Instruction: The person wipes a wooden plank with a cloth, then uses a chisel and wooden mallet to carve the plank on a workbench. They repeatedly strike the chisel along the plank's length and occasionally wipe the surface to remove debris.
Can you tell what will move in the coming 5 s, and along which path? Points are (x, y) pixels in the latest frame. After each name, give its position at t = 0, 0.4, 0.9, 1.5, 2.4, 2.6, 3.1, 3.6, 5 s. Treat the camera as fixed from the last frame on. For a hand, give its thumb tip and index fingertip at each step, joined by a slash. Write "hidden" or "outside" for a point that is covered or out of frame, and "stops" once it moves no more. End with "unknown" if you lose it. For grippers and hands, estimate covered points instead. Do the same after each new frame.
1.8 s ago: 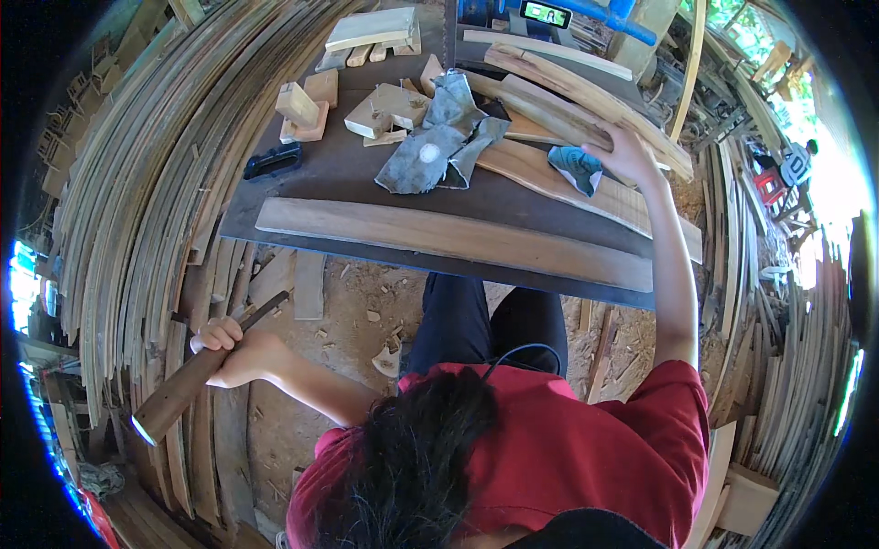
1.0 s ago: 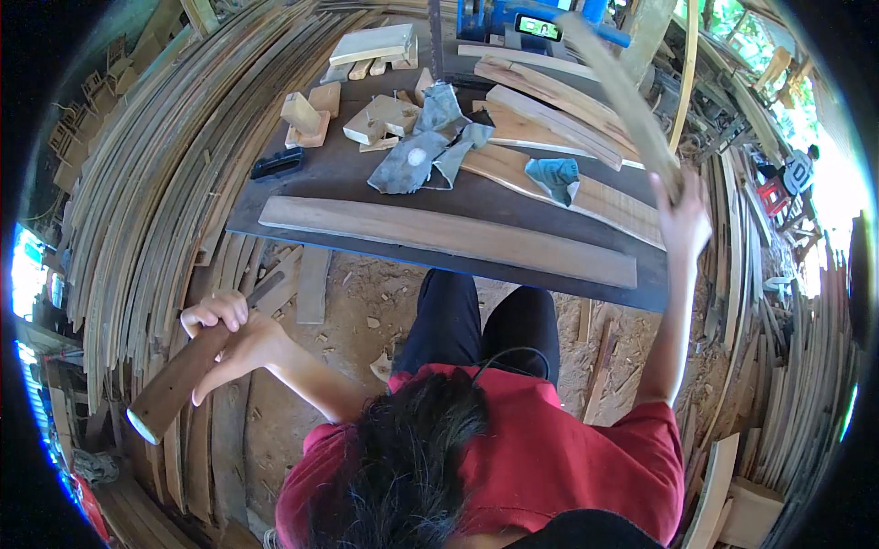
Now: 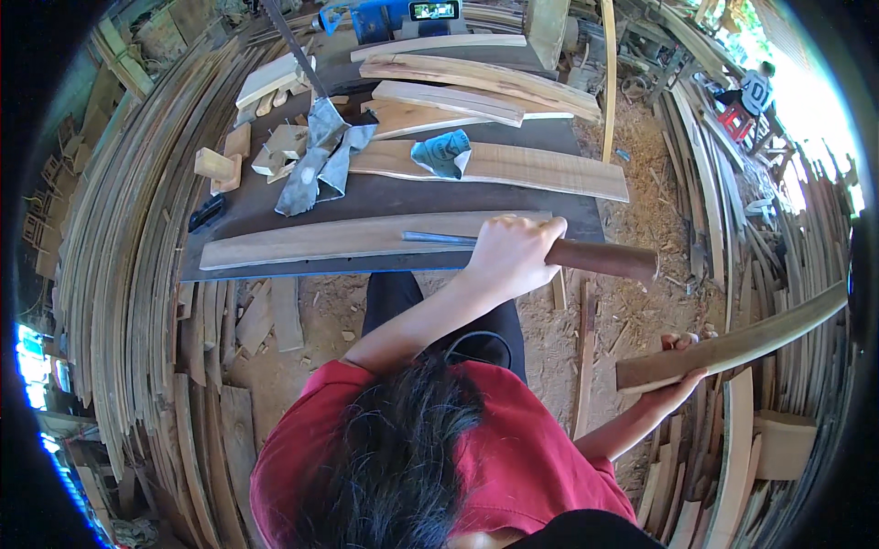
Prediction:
chisel with a brown wooden handle: (530, 250) (535, 244) (502, 245) (429, 223) (323, 221) (316, 220) (286, 223) (255, 219) (464, 251)
curved wooden stick mallet: (735, 347) (713, 340) (639, 295) (606, 261) (574, 220) (438, 224) (400, 227) (401, 219) (725, 327)
left hand: (546, 260)/(551, 237) (556, 257)/(565, 235) (525, 246)/(520, 235) (457, 221)/(450, 215) (343, 207)/(331, 214) (338, 204)/(325, 213) (304, 206)/(292, 216) (264, 215)/(257, 211) (502, 268)/(497, 251)
right hand: (704, 374)/(711, 331) (660, 340)/(676, 339) (573, 352)/(600, 331) (543, 334)/(580, 306) (506, 300)/(537, 276) (442, 329)/(460, 288) (414, 322)/(430, 280) (421, 308)/(439, 271) (659, 334)/(695, 328)

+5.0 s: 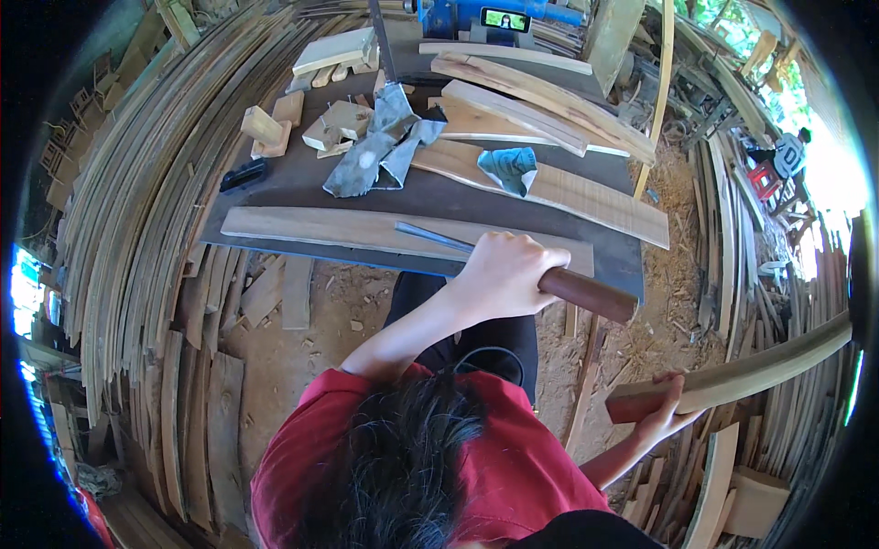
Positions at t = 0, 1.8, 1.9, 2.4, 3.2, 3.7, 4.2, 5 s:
chisel with a brown wooden handle: (519, 269) (367, 215) (355, 210) (311, 200) (288, 201) (377, 251) (458, 254) (537, 279)
curved wooden stick mallet: (735, 380) (602, 284) (489, 253) (450, 241) (400, 224) (630, 239) (678, 287) (724, 364)
left hand: (553, 292)/(551, 275) (398, 219)/(395, 209) (387, 215)/(385, 205) (343, 198)/(335, 191) (315, 197)/(308, 186) (438, 271)/(433, 222) (512, 270)/(509, 244) (582, 311)/(581, 294)
right hand: (676, 377)/(706, 377) (502, 336)/(537, 312) (465, 345)/(492, 313) (444, 331)/(470, 295) (408, 312)/(429, 274) (567, 273)/(597, 257) (621, 313)/(660, 306) (655, 370)/(684, 354)

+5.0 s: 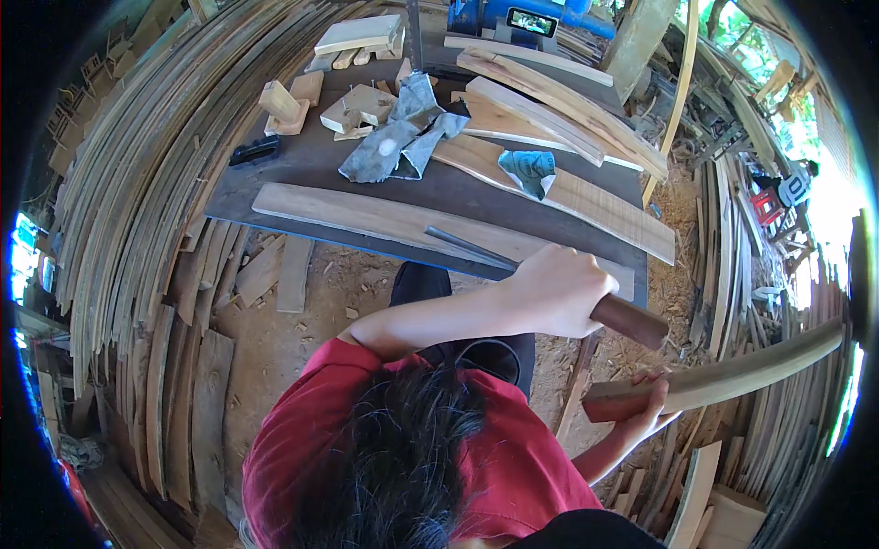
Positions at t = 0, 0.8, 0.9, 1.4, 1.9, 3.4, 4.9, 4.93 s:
chisel with a brown wooden handle: (549, 283) (481, 240) (477, 239) (441, 224) (404, 212) (337, 202) (496, 241) (496, 241)
curved wooden stick mallet: (718, 380) (677, 333) (659, 327) (580, 284) (562, 278) (518, 238) (666, 331) (660, 329)
left hand: (591, 318)/(590, 301) (525, 264)/(523, 245) (521, 263)/(521, 244) (487, 242)/(484, 225) (446, 228)/(441, 211) (368, 200)/(361, 183) (553, 275)/(538, 253) (552, 275)/(538, 253)
right hand: (653, 381)/(680, 368) (596, 367)/(626, 348) (582, 370)/(608, 350) (522, 373)/(549, 339) (518, 361)/(543, 324) (482, 324)/(509, 295) (587, 371)/(621, 349) (579, 372)/(613, 349)

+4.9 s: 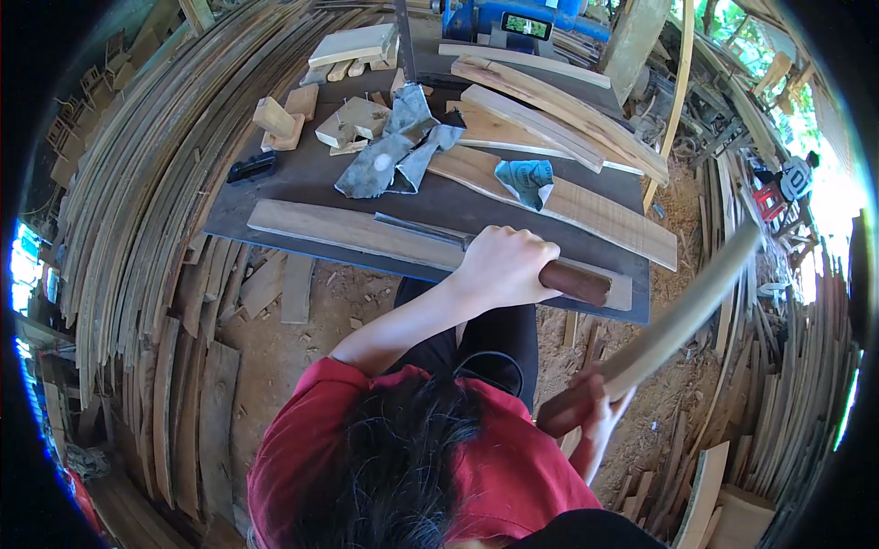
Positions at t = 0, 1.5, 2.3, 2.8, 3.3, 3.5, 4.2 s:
chisel with a brown wooden handle: (494, 254) (368, 205) (319, 198) (352, 237) (540, 302) (524, 287) (489, 261)
curved wooden stick mallet: (662, 338) (524, 258) (439, 240) (569, 243) (702, 356) (714, 367) (628, 319)
left hand: (552, 287)/(537, 266) (420, 213)/(411, 200) (365, 199)/(354, 192) (416, 230)/(383, 234) (574, 355)/(587, 338) (560, 332)/(578, 313) (538, 292)/(537, 279)
right hand: (580, 383)/(615, 358) (490, 343)/(514, 317) (435, 330)/(459, 287) (511, 321)/(541, 292) (644, 372)/(679, 366) (657, 379)/(684, 371) (558, 385)/(589, 354)

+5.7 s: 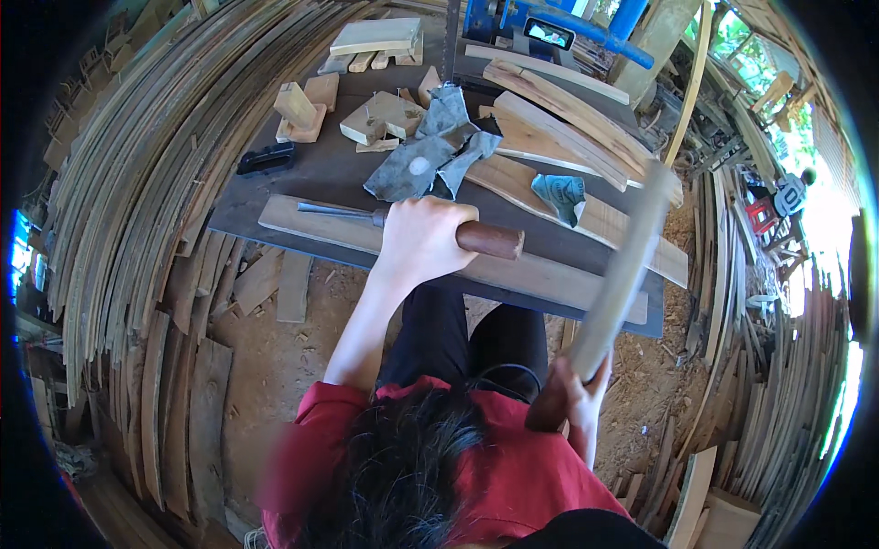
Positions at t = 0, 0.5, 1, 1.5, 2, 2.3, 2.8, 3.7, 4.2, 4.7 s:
chisel with a brown wooden handle: (412, 225) (394, 218) (374, 214) (407, 246) (541, 318) (518, 288) (503, 271) (433, 240) (399, 226) (370, 218)
curved wooden stick mallet: (614, 296) (612, 281) (573, 261) (572, 273) (699, 383) (690, 368) (674, 364) (643, 316) (616, 294) (514, 274)
left hand: (467, 240)/(464, 230) (450, 231)/(449, 220) (430, 228)/(427, 214) (465, 256)/(464, 245) (580, 367)/(587, 355) (568, 331)/(569, 319) (555, 311)/(555, 298) (489, 264)/(488, 255) (456, 247)/(454, 238) (425, 231)/(424, 220)
right hand: (557, 365)/(585, 332) (544, 346)/(568, 320) (515, 333)/(538, 310) (531, 341)/(551, 322) (646, 394)/(666, 378) (624, 399)/(657, 383) (607, 394)/(640, 375) (576, 366)/(603, 341) (541, 355)/(568, 328) (485, 355)/(506, 322)

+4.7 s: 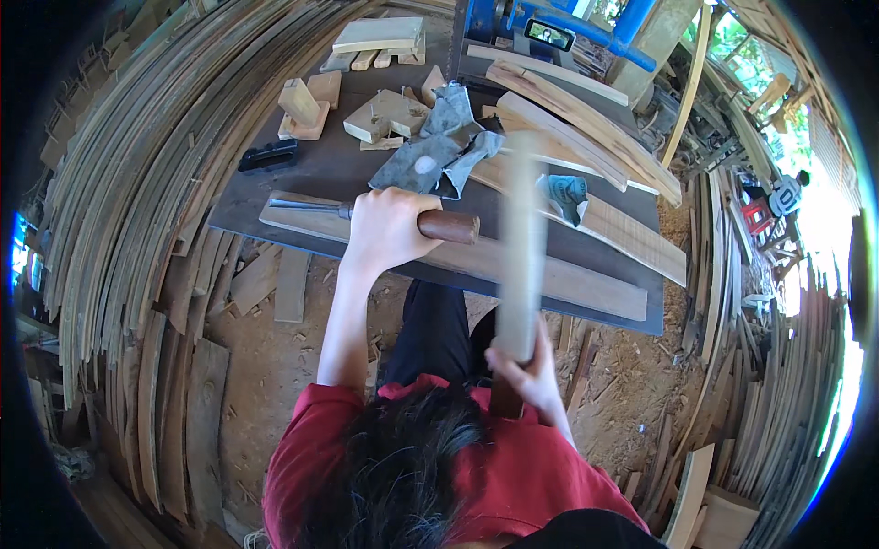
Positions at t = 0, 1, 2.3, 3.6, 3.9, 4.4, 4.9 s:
chisel with a brown wooden handle: (375, 215) (535, 288) (429, 225) (341, 202) (405, 218) (408, 211) (407, 211)
curved wooden stick mallet: (519, 272) (644, 347) (549, 292) (547, 272) (598, 299) (592, 326) (590, 330)
left hand: (430, 229)/(430, 217) (583, 328)/(581, 313) (488, 248)/(482, 240) (402, 216)/(398, 204) (468, 238)/(465, 233) stops
right hand: (490, 353)/(511, 320) (586, 414)/(610, 383) (513, 366)/(544, 328) (516, 341)/(540, 313) (562, 340)/(585, 318) (552, 364)/(580, 338) (549, 367)/(579, 338)

